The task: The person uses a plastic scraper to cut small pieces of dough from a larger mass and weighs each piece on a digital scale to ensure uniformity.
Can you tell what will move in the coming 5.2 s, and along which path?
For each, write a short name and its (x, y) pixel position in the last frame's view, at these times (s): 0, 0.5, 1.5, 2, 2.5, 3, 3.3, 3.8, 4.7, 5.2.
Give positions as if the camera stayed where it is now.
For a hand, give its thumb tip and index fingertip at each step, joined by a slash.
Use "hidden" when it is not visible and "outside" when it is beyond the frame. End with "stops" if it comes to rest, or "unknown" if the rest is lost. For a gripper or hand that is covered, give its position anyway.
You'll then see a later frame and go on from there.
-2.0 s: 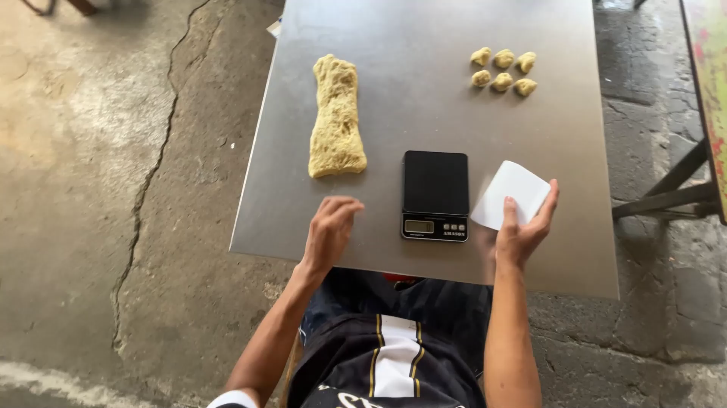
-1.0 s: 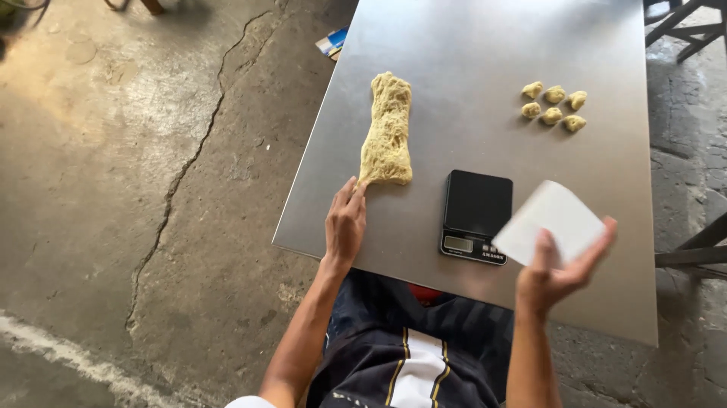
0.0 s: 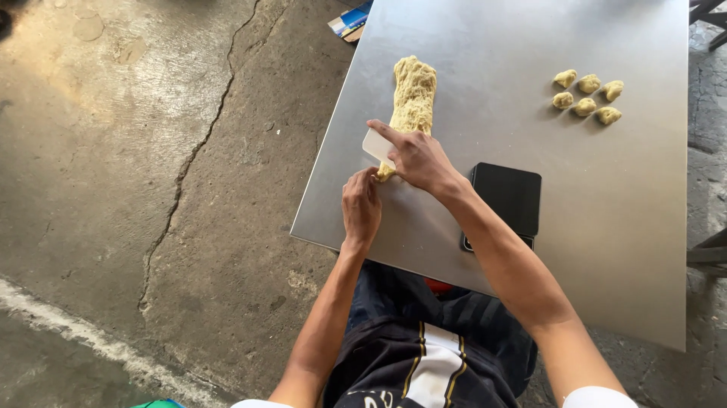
white plastic dough scraper: (382, 147) (379, 148) (413, 170) (410, 191) (447, 155) (425, 166) (403, 149) (403, 186) (399, 217) (406, 193)
large dough slab: (412, 111) (410, 109) (408, 114) (411, 120) (409, 127) (412, 126) (410, 124) (410, 125) (409, 132) (409, 136)
left hand: (373, 179)/(377, 172) (381, 180)/(387, 171) (359, 179)/(368, 158) (433, 149)/(434, 126) (375, 130)/(376, 115) (398, 154)/(394, 137) (398, 199)/(400, 177) (375, 161)/(392, 148) (428, 177)/(433, 160) (399, 155)/(411, 153)
right hand: (391, 156)/(367, 120) (390, 156)/(360, 126) (410, 187)/(400, 171) (404, 204)/(397, 188) (454, 168)/(453, 141) (424, 182)/(416, 168) (423, 163)/(404, 150) (395, 203)/(383, 187) (390, 237)/(382, 214) (437, 212)/(418, 207)

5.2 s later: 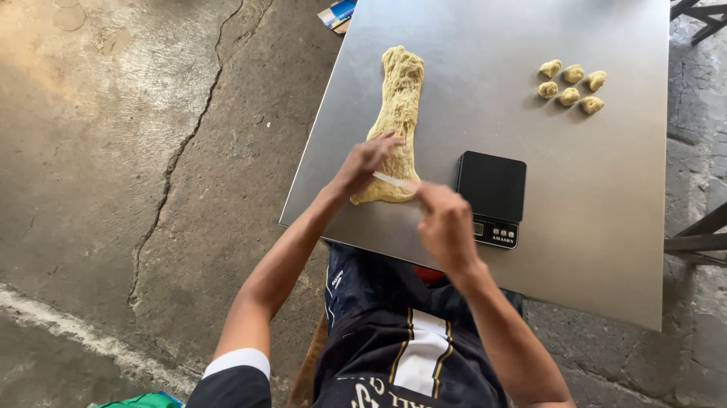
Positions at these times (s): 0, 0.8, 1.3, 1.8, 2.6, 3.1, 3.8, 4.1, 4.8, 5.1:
white plastic dough scraper: (394, 181) (397, 160) (399, 212) (399, 224) (380, 173) (384, 174) (378, 149) (374, 178) (380, 148) (424, 144)
large dough slab: (396, 125) (395, 123) (396, 125) (397, 126) (398, 118) (398, 118) (399, 99) (398, 109) stops
left hand: (387, 145)/(400, 143) (405, 221)/(411, 203) (378, 193)/(391, 179) (365, 182)/(394, 182) (370, 218)/(375, 196) (357, 199)/(356, 182) (373, 205)/(365, 182) (370, 203)/(363, 182) (368, 208)/(363, 187) (377, 210)/(361, 181)
right hand: (424, 200)/(406, 195) (421, 173)/(409, 166) (388, 235)/(380, 225) (405, 239)/(389, 231) (398, 177)/(376, 164) (405, 178)/(379, 160) (392, 150)/(377, 138) (398, 188)/(376, 176) (394, 154)/(382, 140) (429, 146)/(428, 140)

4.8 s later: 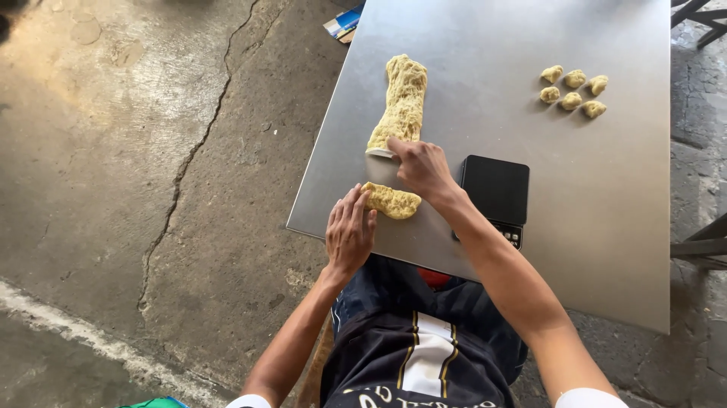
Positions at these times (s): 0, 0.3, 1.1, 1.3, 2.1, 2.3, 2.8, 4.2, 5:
white plastic dough scraper: (385, 153) (427, 148) (595, 210) (594, 213) (587, 212) stops
left hand: (374, 211)/(368, 191) (383, 213)/(367, 184) (400, 220)/(395, 188) (396, 215)/(388, 195) (411, 226)/(415, 192) (422, 214)/(427, 201) (425, 213)/(436, 195) (371, 212)/(343, 177) (369, 195)/(372, 168)
right hand: (399, 158)/(387, 145) (433, 150)/(431, 144) (604, 219)/(612, 219) (603, 222)/(613, 222) (598, 220)/(606, 218) (595, 220)/(601, 219) (593, 218)/(599, 216) (592, 217)/(606, 214) (593, 219)/(599, 217)

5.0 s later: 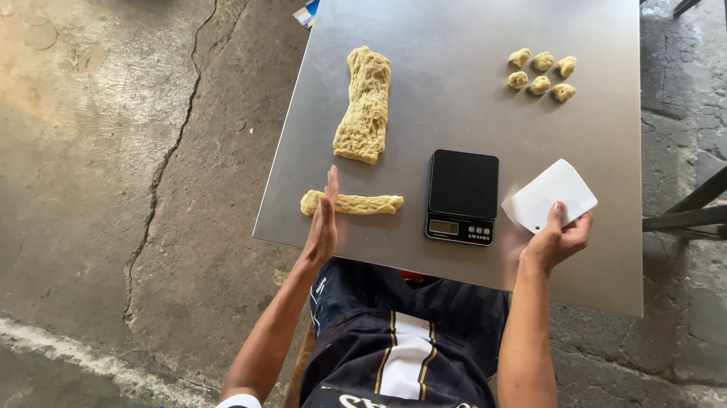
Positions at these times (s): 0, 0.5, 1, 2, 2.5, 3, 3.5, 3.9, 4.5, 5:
white plastic dough scraper: (550, 198) (550, 198) (549, 198) (549, 196) (548, 197) (537, 198) (402, 211) (378, 207) (343, 208) (319, 209)
left hand: (323, 199)/(332, 168) (369, 195)/(379, 166) (388, 183)/(398, 162) (412, 221)/(410, 193) (412, 226)/(405, 197) (393, 224)/(382, 188) (395, 214)/(383, 222) (378, 202)/(368, 215) (344, 203)/(334, 217) (318, 204)/(314, 209)
right hand: (560, 205)/(567, 203) (560, 203)/(576, 200) (560, 203)/(576, 200) (559, 202)/(573, 199) (560, 203)/(573, 200) (549, 203)/(564, 198) (425, 211)/(435, 197) (548, 199)/(553, 193) (555, 204)/(559, 199) (558, 206)/(558, 200)

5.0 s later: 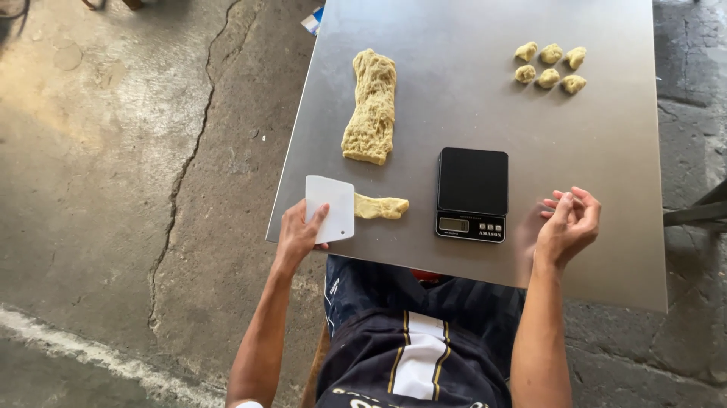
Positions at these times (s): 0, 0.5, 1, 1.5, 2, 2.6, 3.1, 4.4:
white plastic dough scraper: (329, 209) (312, 209) (302, 206) (321, 206) (463, 202) (391, 209) (405, 224) (326, 203)
short dough strip: (361, 206) (361, 206) (361, 206) (361, 206) (345, 202) (349, 200) (353, 200) hidden
left hand: (329, 204)/(325, 209) (311, 204)/(306, 206) (299, 202)/(297, 203) (312, 198)/(316, 210) (396, 201)/(386, 182) (334, 198)/(325, 176) (332, 196)/(324, 174) (283, 199)/(280, 180)
right hand: (572, 197)/(572, 191) (570, 198)/(570, 191) (574, 198)/(573, 192) (535, 207)/(538, 202) (480, 212)/(481, 205) (407, 216)/(384, 212) (424, 233)/(400, 227) (350, 205)/(337, 205)

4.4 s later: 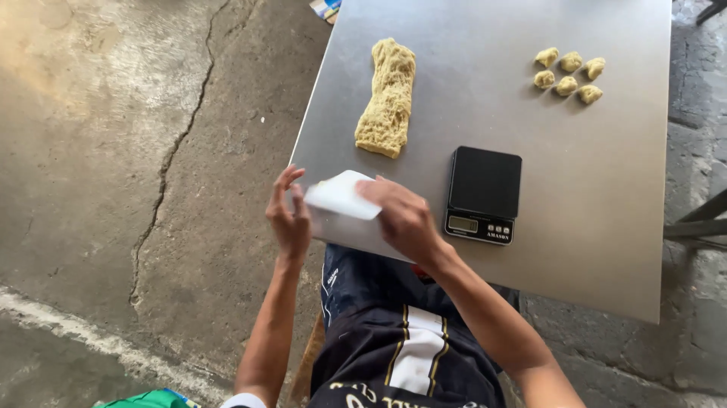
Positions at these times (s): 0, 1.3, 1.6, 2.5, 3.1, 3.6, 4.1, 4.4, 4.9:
white plastic dough scraper: (345, 195) (414, 231) (490, 236) (580, 192) (579, 191) (578, 193) (578, 193) (575, 192) (569, 194)
small dough piece: hidden hidden hidden (463, 163) (491, 180) stops
left hand: (295, 187)/(293, 167) (399, 207)/(406, 200) (419, 215)/(422, 197) (480, 138)/(486, 164) (501, 183)/(514, 168) (392, 211)/(389, 186) (410, 221)/(397, 185) (403, 217)/(396, 195) (415, 207)/(421, 198)
right hand: (369, 199)/(356, 198) (422, 246)/(421, 206) (495, 238)/(522, 200) (590, 195)/(638, 183) (587, 196)/(633, 182) (586, 197)/(626, 183) (587, 196)/(625, 183) (585, 196)/(624, 184) (581, 197)/(616, 183)

